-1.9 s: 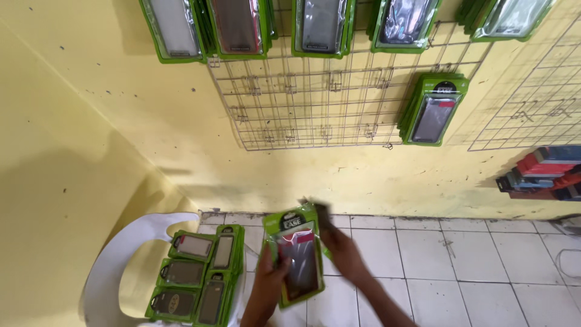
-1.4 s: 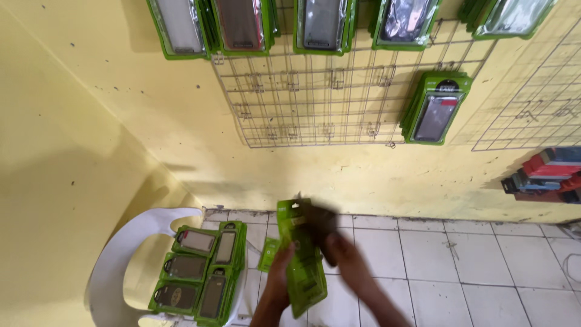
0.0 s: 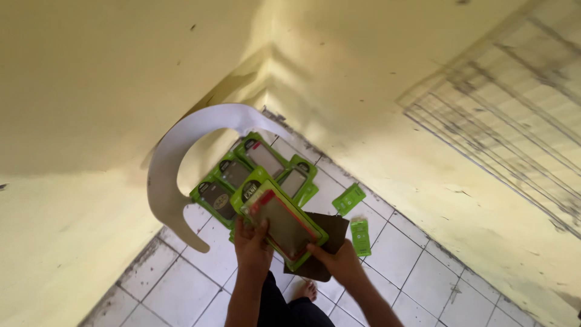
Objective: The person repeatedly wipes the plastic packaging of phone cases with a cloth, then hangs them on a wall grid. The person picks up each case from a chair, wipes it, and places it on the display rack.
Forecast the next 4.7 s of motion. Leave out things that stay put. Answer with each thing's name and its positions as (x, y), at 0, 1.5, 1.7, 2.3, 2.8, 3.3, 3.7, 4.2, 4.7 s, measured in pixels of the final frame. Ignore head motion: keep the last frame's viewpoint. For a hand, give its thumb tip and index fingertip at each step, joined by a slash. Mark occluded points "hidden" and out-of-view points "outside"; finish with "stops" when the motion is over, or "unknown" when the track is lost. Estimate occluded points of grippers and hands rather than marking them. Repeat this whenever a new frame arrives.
dark brown wiping cloth: (322, 245) (259, 176) stops
red-edged smoky phone case in green packet: (279, 219) (281, 236) (332, 243) outside outside outside outside outside outside
dark phone case with red sticker in green packet: outside outside outside outside outside outside outside outside (401, 220)
left hand: (263, 222)/(248, 203) (269, 222)/(273, 217) (328, 231)/(331, 227) outside outside outside outside outside outside
right hand: (315, 243)/(317, 240) (332, 228)/(334, 221) (393, 271)/(390, 266) outside outside outside outside outside outside

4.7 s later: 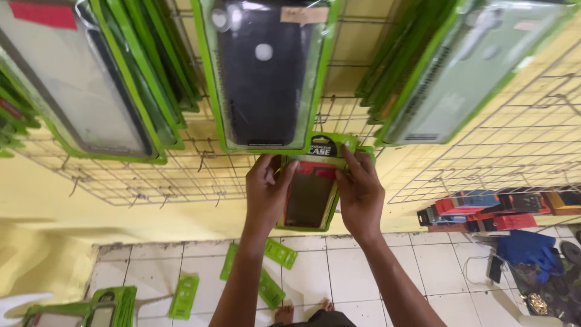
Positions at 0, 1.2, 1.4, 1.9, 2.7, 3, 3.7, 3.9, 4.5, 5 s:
red-edged smoky phone case in green packet: (311, 186) (270, 186) (272, 179) stops
frosted phone case with red sticker in green packet: (54, 320) (54, 320) (54, 320) (54, 320) (54, 320) (54, 320) outside outside outside outside
left hand: (294, 160)/(291, 153) (248, 170)/(243, 160) (251, 164)/(244, 157) (211, 272)/(206, 262) outside outside outside outside outside outside
right hand: (339, 168)/(344, 141) (282, 191)/(283, 161) (271, 194)/(280, 159) (256, 276)/(259, 248) outside outside outside outside outside outside

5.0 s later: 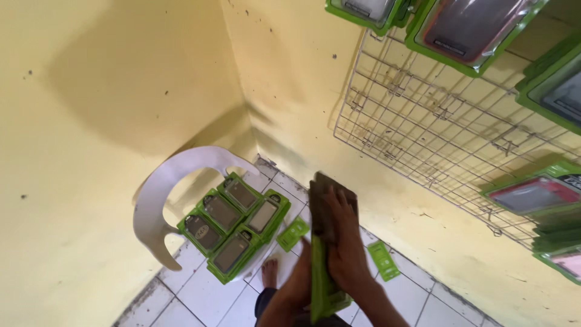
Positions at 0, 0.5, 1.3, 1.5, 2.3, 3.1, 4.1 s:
dark brown wiping cloth: (334, 207) (330, 283) (347, 217) (293, 226) (248, 220) (250, 197) hidden
frosted phone case with red sticker in green packet: (322, 263) (314, 245) (322, 249) (303, 243) (272, 278) (235, 270) (559, 218)
left hand: (302, 235)/(332, 225) (297, 239)/(308, 220) (298, 239)/(310, 228) (279, 235)/(298, 219) (242, 245)/(253, 235) (207, 245)/(215, 247) (561, 200)/outside
right hand: (335, 231)/(340, 197) (326, 306)/(330, 268) (340, 252)/(341, 216) (294, 254)/(282, 218) (262, 245)/(247, 221) (268, 207)/(272, 198) outside

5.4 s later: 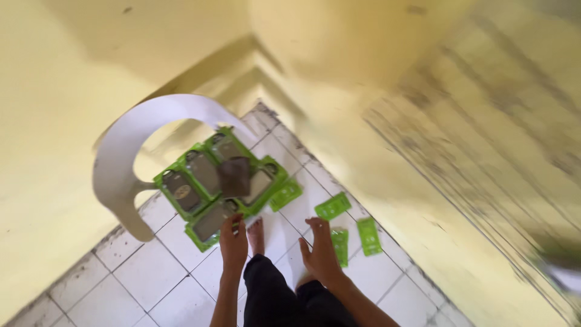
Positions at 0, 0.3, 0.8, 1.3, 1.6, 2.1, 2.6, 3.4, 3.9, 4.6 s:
dark brown wiping cloth: (234, 177) (226, 176) (248, 184) (312, 248) (309, 247) (308, 236) outside outside outside (219, 272)
black-edged clear phone case in green packet: (261, 182) (261, 182) (261, 182) (255, 186) (256, 190) (308, 259) (339, 256) (336, 290) (289, 277) (227, 269)
left hand: (243, 223)/(241, 215) (216, 219)/(207, 208) (227, 206)/(216, 192) (249, 207)/(237, 187) (249, 212)/(239, 190) (298, 277)/(310, 249) (297, 295)/(364, 271) (312, 294)/(338, 269) (257, 300)/(298, 271) (182, 264)/(211, 247)
right hand: (303, 242)/(309, 223) (249, 196)/(258, 186) (274, 199)/(275, 195) (334, 271)/(332, 263) (336, 261)/(331, 252) (311, 253)/(320, 222) outside/(332, 321) outside/(483, 301) outside (219, 308)/(215, 267)

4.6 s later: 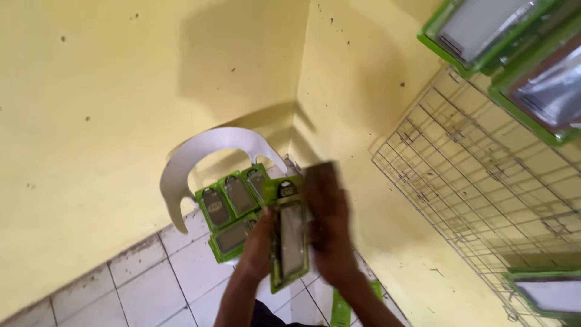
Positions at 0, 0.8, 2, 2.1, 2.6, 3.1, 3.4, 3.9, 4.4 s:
dark brown wiping cloth: (322, 195) (261, 221) hidden hidden hidden hidden (280, 196) (280, 196) (286, 208)
black-edged clear phone case in green packet: (289, 234) (196, 187) (443, 293) (500, 309) (580, 311) (571, 294) (566, 294) stops
left hand: (262, 214)/(282, 211) (171, 166)/(186, 162) (467, 273)/(478, 247) (518, 294)/(539, 260) outside outside (448, 261)/(458, 240) (268, 220)/(264, 208) (269, 189)/(265, 180)
right hand: (313, 226)/(320, 191) (258, 217)/(261, 214) (501, 306)/(528, 295) outside outside outside (458, 285)/(500, 280) (304, 225)/(310, 215) (291, 213)/(297, 214)

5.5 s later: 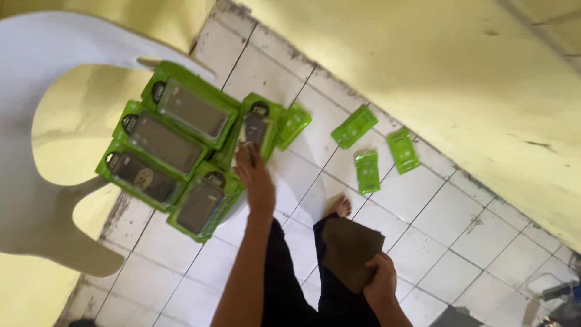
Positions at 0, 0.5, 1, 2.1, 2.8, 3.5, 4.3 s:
dark brown wiping cloth: (350, 253) (451, 252) outside outside outside (234, 202) (164, 176)
black-and-white Nike phone case in green packet: (253, 133) (328, 214) (431, 303) outside (381, 313) (182, 304) (261, 227)
left hand: (265, 171)/(252, 141) (312, 242)/(306, 207) (412, 286)/(417, 234) outside (323, 305)/(359, 256) (142, 294)/(168, 262) (241, 199)/(252, 185)
right hand: (373, 262)/(370, 252) (458, 262)/(455, 239) outside outside outside (240, 177)/(243, 163) (305, 199)/(314, 158)

